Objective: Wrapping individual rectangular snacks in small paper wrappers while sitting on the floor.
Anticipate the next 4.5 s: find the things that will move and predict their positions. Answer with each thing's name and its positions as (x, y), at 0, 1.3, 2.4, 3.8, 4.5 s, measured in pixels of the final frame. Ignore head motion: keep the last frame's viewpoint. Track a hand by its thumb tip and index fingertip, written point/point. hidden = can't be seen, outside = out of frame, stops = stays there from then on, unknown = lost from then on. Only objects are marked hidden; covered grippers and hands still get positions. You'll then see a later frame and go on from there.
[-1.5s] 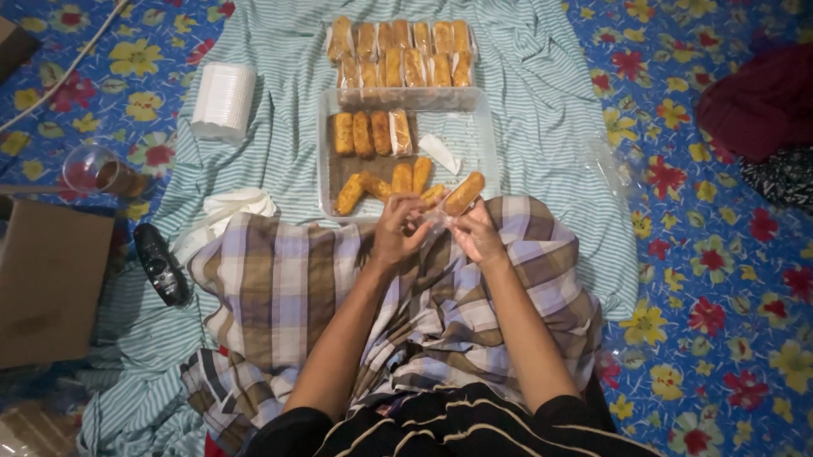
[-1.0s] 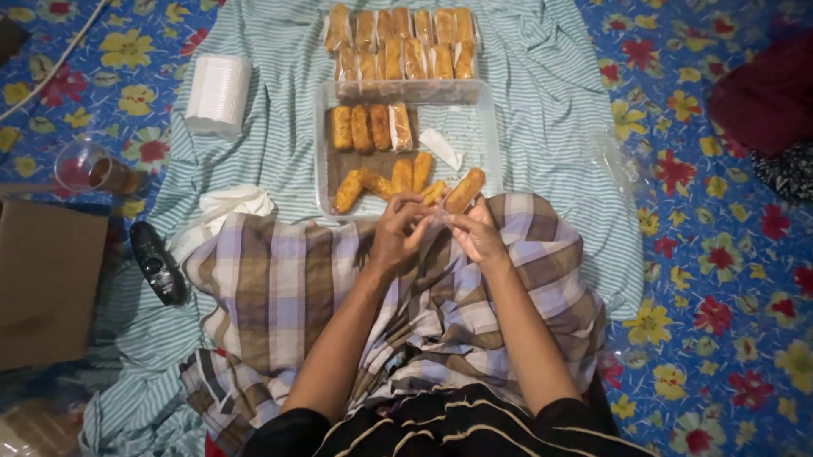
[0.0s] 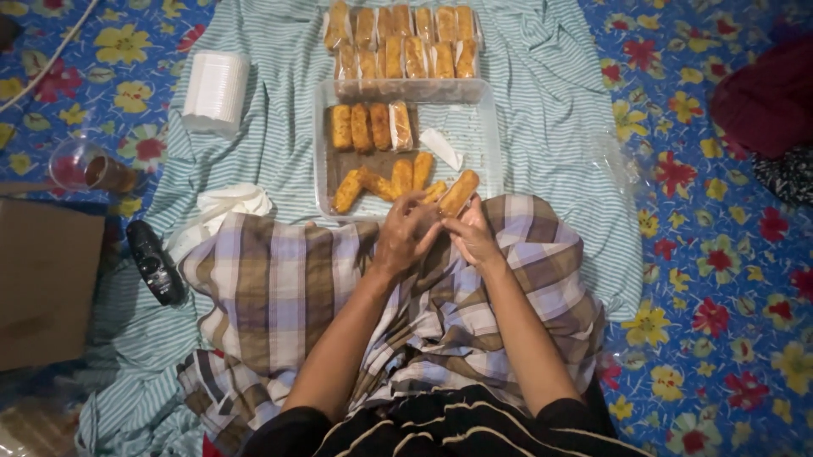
golden breaded snack in wrapper: (459, 193) (456, 192) (463, 192) (467, 188) (474, 187)
right hand: (440, 223)/(461, 191) (435, 219)/(460, 186) (439, 211)/(463, 185) (439, 207)/(467, 185) (447, 204)/(471, 180)

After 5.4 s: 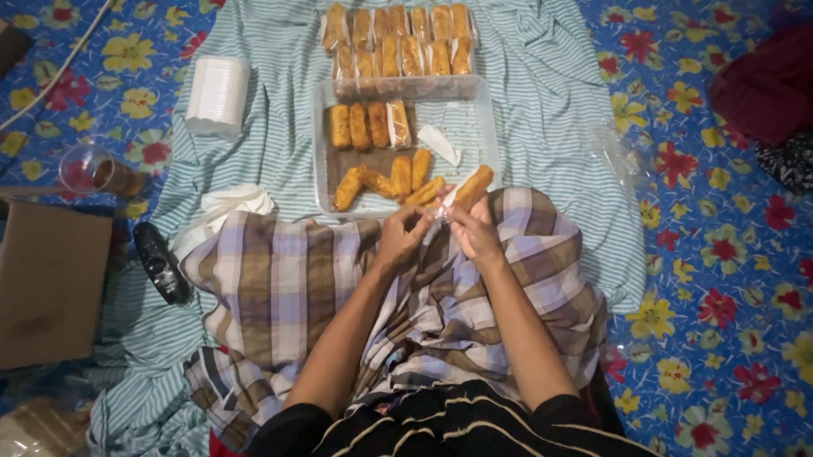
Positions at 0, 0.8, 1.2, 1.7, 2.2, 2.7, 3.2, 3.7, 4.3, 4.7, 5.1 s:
golden breaded snack in wrapper: (470, 190) (470, 186) (465, 186) (468, 188) (445, 199) (427, 214) (432, 212) (427, 213) (423, 225) stops
left hand: (431, 219)/(431, 220) (432, 221)/(431, 222) (436, 222)/(436, 217) (434, 229)/(431, 232) (416, 209)/(418, 196) (410, 203)/(415, 184) (414, 206)/(419, 189) (431, 214)/(433, 196) (371, 192)/(404, 195) (376, 191)/(413, 195) (372, 187)/(406, 198)
right hand: (444, 209)/(468, 182) (441, 206)/(470, 179) (438, 215)/(464, 184) (442, 215)/(469, 184) (433, 234)/(444, 193) (426, 256)/(425, 199) (427, 252)/(430, 195) (429, 254)/(431, 201) (432, 263)/(416, 217) stops

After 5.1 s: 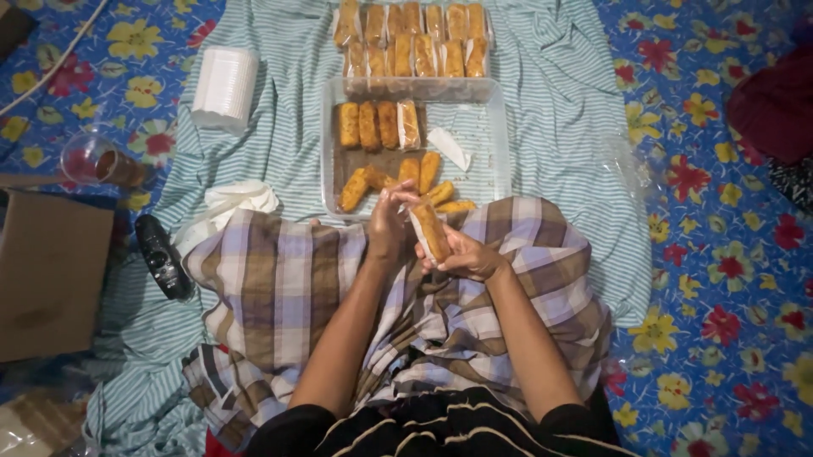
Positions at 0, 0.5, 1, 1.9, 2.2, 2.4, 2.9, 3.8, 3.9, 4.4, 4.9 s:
golden breaded snack in wrapper: (429, 232) (431, 231) (434, 228) (470, 196) (470, 197) (472, 199) (479, 197) (480, 193) (476, 194) (469, 198) (469, 198)
left hand: (382, 190)/(416, 202) (376, 190)/(412, 201) (378, 191)/(417, 197) (425, 203)/(430, 201) (453, 229)/(447, 222) (447, 230)/(444, 227) (443, 227)/(440, 224) (448, 231)/(442, 227) stops
right hand: (440, 270)/(422, 223) (438, 268)/(422, 224) (438, 266)/(425, 222) (451, 224)/(463, 192) (448, 222)/(467, 192) (447, 222)/(469, 194) (451, 221)/(476, 190) (451, 214)/(478, 186) (447, 217)/(473, 188) (440, 223)/(465, 198) (443, 222)/(468, 195)

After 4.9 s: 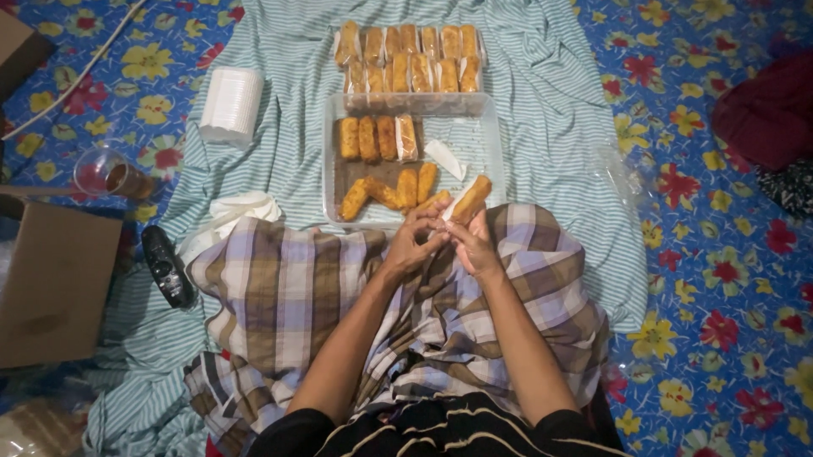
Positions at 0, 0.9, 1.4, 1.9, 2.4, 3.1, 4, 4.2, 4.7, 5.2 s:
golden breaded snack in wrapper: (469, 201) (482, 195) (479, 197) (480, 200) (482, 198) (478, 195) (470, 199) (479, 200) (473, 198) (487, 195)
right hand: (444, 223)/(468, 198) (452, 215)/(478, 187) (452, 215)/(477, 187) (452, 218)/(478, 190) (453, 216)/(478, 189) (450, 214)/(475, 186) (446, 222)/(469, 194) (451, 218)/(475, 191) (449, 219)/(471, 192) (460, 210)/(486, 184)

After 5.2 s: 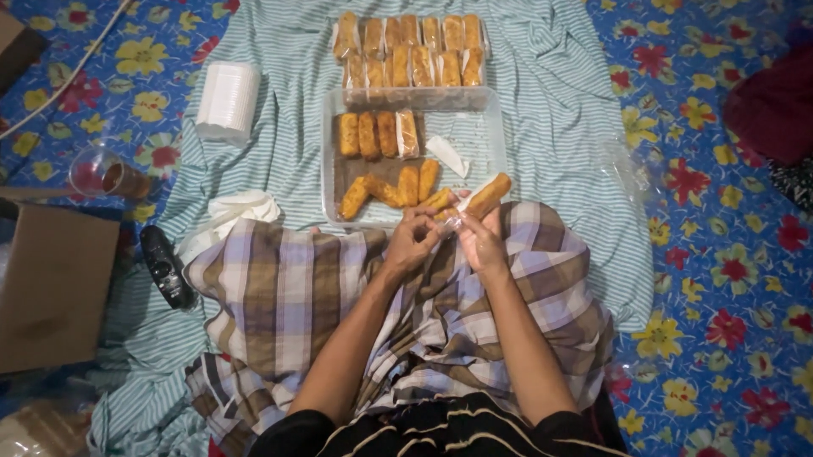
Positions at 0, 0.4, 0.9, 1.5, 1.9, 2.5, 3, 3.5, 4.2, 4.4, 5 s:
golden breaded snack in wrapper: (485, 197) (469, 198) (448, 209) (445, 212) (439, 217) (438, 217) (438, 215) (437, 217) (433, 216) (436, 212) (433, 220)
left hand: (442, 232)/(438, 231) (439, 220)/(439, 210) (431, 219)/(436, 200) (428, 218)/(434, 201) (424, 214)/(428, 189) (422, 209)/(425, 191) (438, 224)/(441, 207) (434, 222)/(436, 195) (440, 221)/(439, 193) (441, 223)/(440, 197) (431, 220)/(430, 194)
right hand: (458, 212)/(485, 186) (450, 224)/(468, 191) (439, 244)/(448, 199) (437, 247)/(445, 199) (434, 254)/(436, 205) (435, 254)/(437, 206) (432, 251)/(436, 202) (427, 253)/(434, 201) (437, 254)/(439, 205) (434, 247)/(441, 200) (430, 252)/(434, 202)

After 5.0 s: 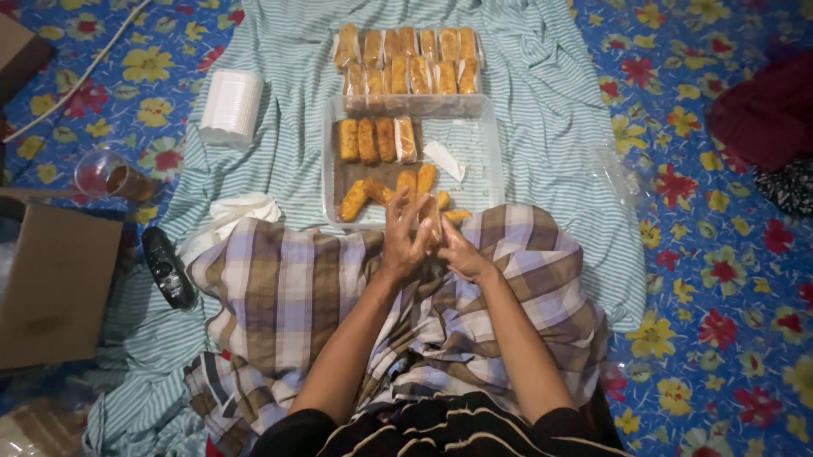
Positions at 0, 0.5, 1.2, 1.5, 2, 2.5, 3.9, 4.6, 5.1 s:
golden breaded snack in wrapper: (432, 222) (461, 199) (461, 195) (458, 201) (452, 207) (449, 207) (435, 217) stops
left hand: (431, 221)/(429, 195) (434, 217)/(432, 204) (444, 229)/(445, 221) (447, 236)/(445, 227) (441, 236)/(439, 228) (438, 226)/(428, 224) (425, 218)/(412, 217) (423, 205)/(420, 201) (415, 198)/(410, 187)
right hand: (429, 254)/(433, 205) (441, 227)/(458, 196) (441, 221)/(459, 193) (463, 201)/(458, 193) (457, 209)/(447, 193) (454, 211)/(440, 198) (436, 225)/(430, 209) (426, 245)/(428, 207) (423, 251)/(422, 209)

